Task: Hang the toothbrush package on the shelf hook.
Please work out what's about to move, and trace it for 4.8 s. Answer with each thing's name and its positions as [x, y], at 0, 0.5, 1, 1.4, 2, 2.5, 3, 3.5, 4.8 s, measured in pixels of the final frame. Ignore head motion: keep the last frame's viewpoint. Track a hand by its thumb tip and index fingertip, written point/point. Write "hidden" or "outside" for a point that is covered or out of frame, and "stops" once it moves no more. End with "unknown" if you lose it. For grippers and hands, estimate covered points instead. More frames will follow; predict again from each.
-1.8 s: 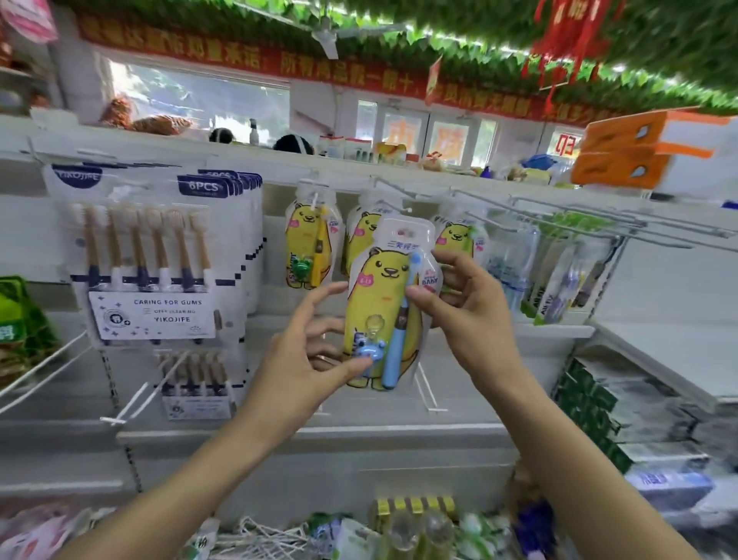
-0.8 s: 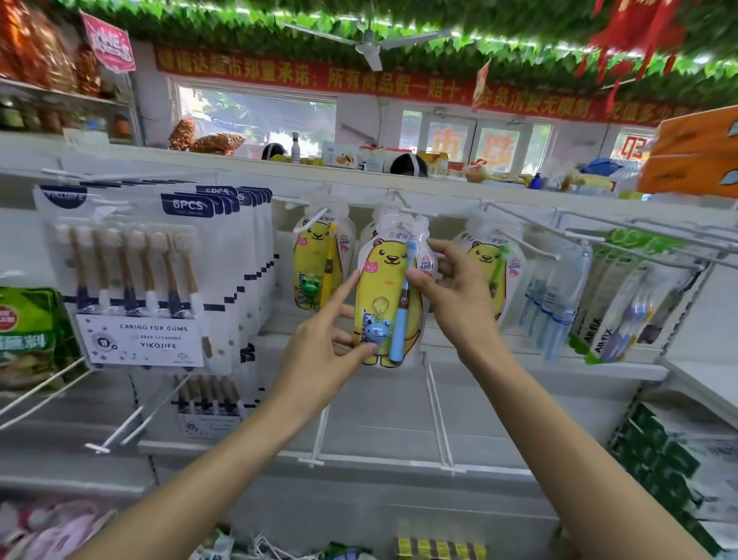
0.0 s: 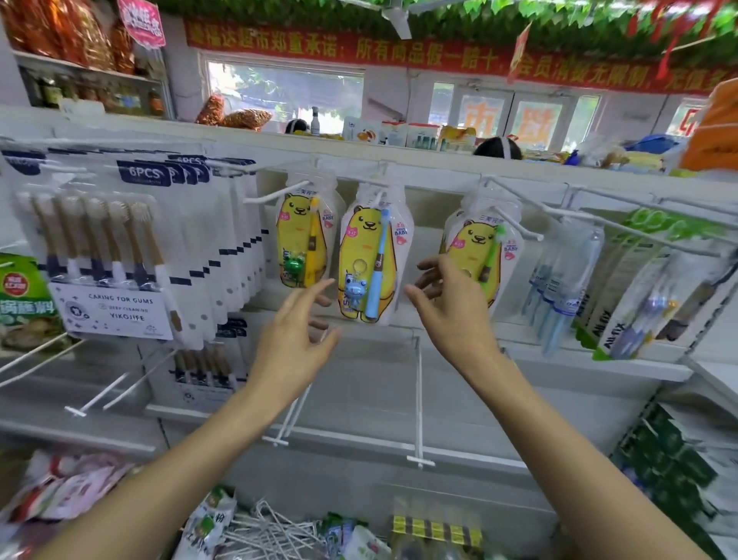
left hand: [343, 328]/[334, 276] [391, 404]/[394, 341] outside/[569, 473] outside outside outside outside outside outside
right hand: [405, 286]/[418, 269] [463, 416]/[472, 368] outside/[703, 547] outside outside outside outside outside outside

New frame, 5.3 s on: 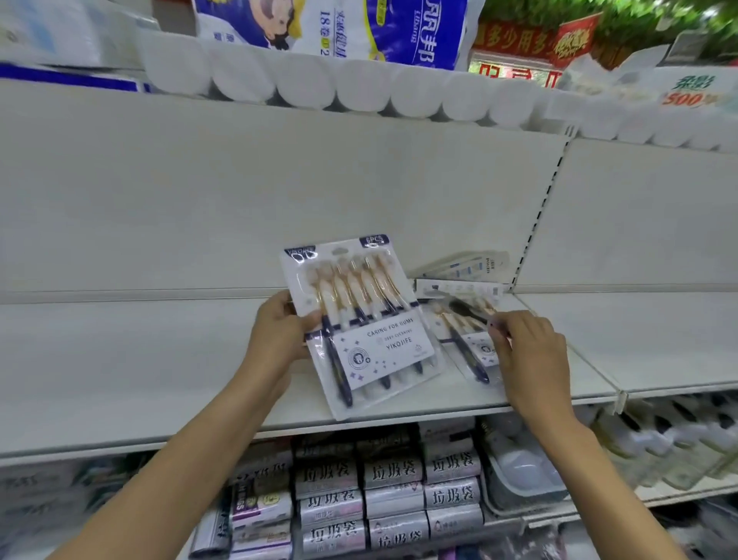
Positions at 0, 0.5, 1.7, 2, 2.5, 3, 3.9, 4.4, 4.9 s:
Yikojife six-pack of toothbrushes: [362, 324] [155, 323] hidden hidden hidden hidden outside outside hidden
slim pink and green single toothbrush pack: [470, 312] [326, 297] hidden hidden outside outside outside outside outside
left hand: [316, 318]/[319, 297] [73, 325]/[69, 297] unknown
right hand: [496, 332]/[499, 328] [331, 308]/[326, 301] outside outside outside outside outside outside outside

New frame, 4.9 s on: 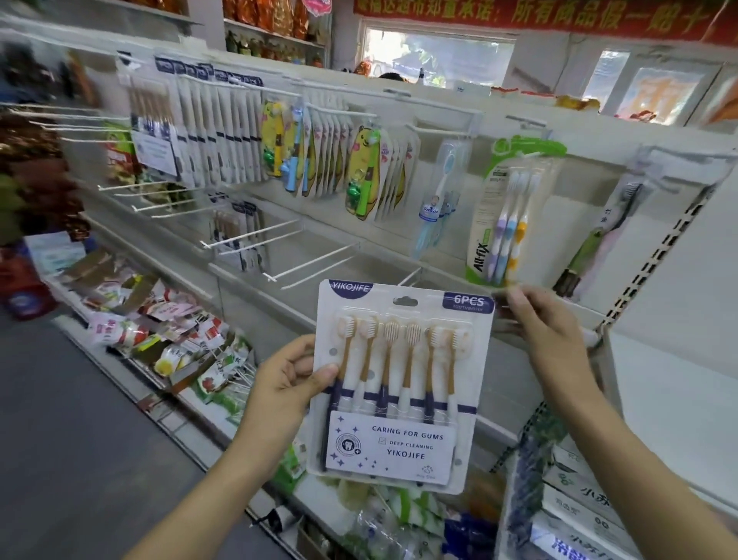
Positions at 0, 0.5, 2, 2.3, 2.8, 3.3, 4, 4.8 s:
Yikojife six-pack of toothbrushes: [399, 383] [65, 377] [100, 238] [106, 229] [98, 213] [151, 211] [177, 211] [172, 214]
left hand: [336, 370]/[341, 341] [90, 375]/[104, 347] [105, 301]/[99, 270] [117, 290]/[116, 261] [123, 271]/[123, 246] [170, 256]/[175, 241] [189, 257]/[194, 243] [198, 314]/[225, 301]
right hand: [509, 291]/[492, 296] [202, 341]/[203, 316] [146, 245]/[161, 222] [153, 237]/[169, 215] [149, 225]/[175, 213] [201, 224]/[214, 209] [219, 226]/[232, 221] [211, 336]/[238, 319]

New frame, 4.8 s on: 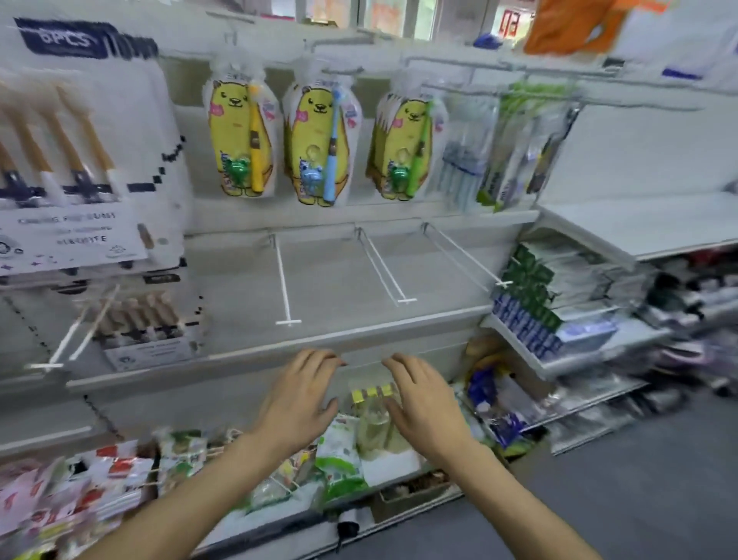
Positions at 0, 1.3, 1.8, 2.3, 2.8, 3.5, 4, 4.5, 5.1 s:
left hand: [336, 400]/[340, 366] [723, 340]/[731, 316] outside outside outside outside outside outside outside
right hand: [382, 402]/[385, 365] outside outside outside outside outside outside outside outside

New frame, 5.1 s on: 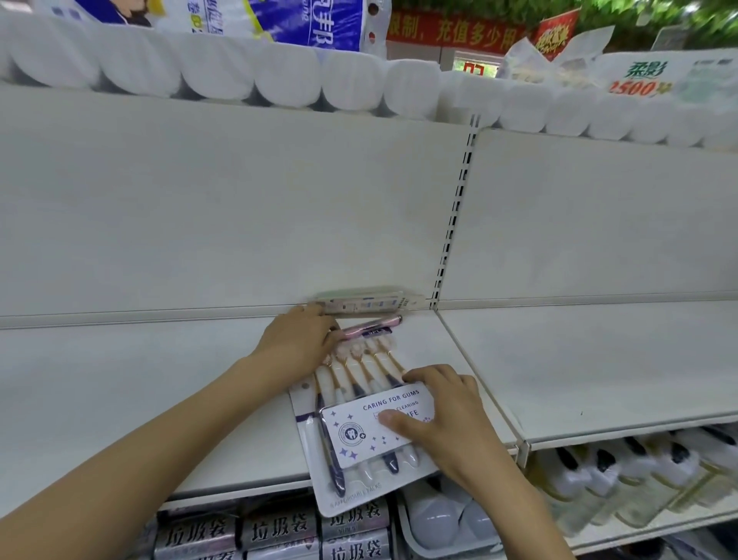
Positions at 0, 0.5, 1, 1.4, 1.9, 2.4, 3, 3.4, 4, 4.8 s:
Yikojife six-pack of toothbrushes with torn hang hole: [363, 416] [346, 434] [319, 443] [295, 441] [190, 463] outside hidden hidden hidden hidden
slim pink and green single toothbrush pack: [357, 330] [332, 343] [280, 345] [219, 326] outside outside hidden hidden hidden hidden
left hand: [339, 328]/[335, 331] [292, 342]/[295, 350] [222, 356]/[235, 352] [180, 359]/[183, 366] outside outside unknown
right hand: [381, 407]/[402, 368] [361, 429]/[380, 388] [324, 433]/[355, 393] [308, 436]/[330, 363] [220, 477]/[235, 396] outside unknown

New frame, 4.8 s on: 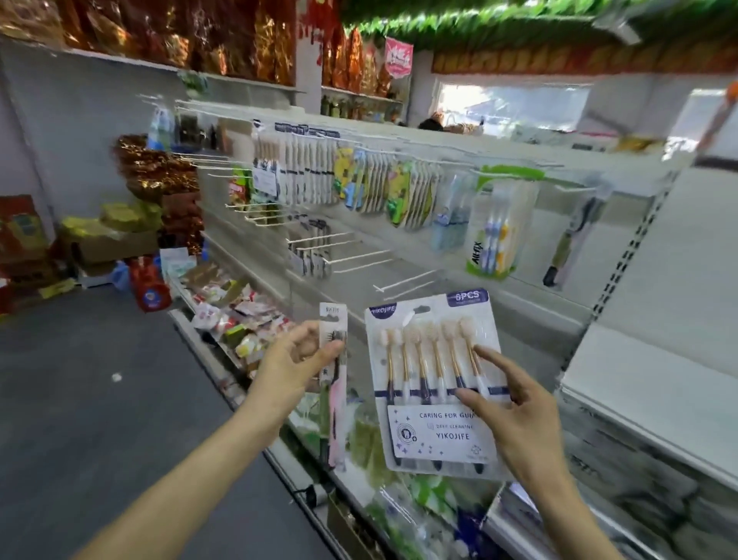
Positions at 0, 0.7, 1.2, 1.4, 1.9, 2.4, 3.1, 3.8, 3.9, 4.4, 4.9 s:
Yikojife six-pack of toothbrushes with torn hang hole: [438, 384] [648, 463] [721, 487] [716, 488] [690, 476] [718, 487] [713, 471] outside outside outside hidden
slim pink and green single toothbrush pack: [333, 384] [480, 317] [522, 248] [524, 249] [532, 243] [559, 239] [567, 229] [571, 228] [571, 228] hidden hidden
left hand: [341, 341]/[340, 331] [498, 302]/[507, 292] [536, 234]/[543, 222] [538, 236]/[545, 223] [546, 229]/[555, 215] [568, 227]/[572, 235] [565, 245]/[555, 251] [607, 514]/[638, 468] [632, 550]/[666, 500] outside unknown
right hand: [453, 397]/[470, 349] [658, 512]/outside [727, 546]/outside [716, 543]/outside [693, 526]/outside [708, 541]/outside [701, 524]/outside outside outside unknown

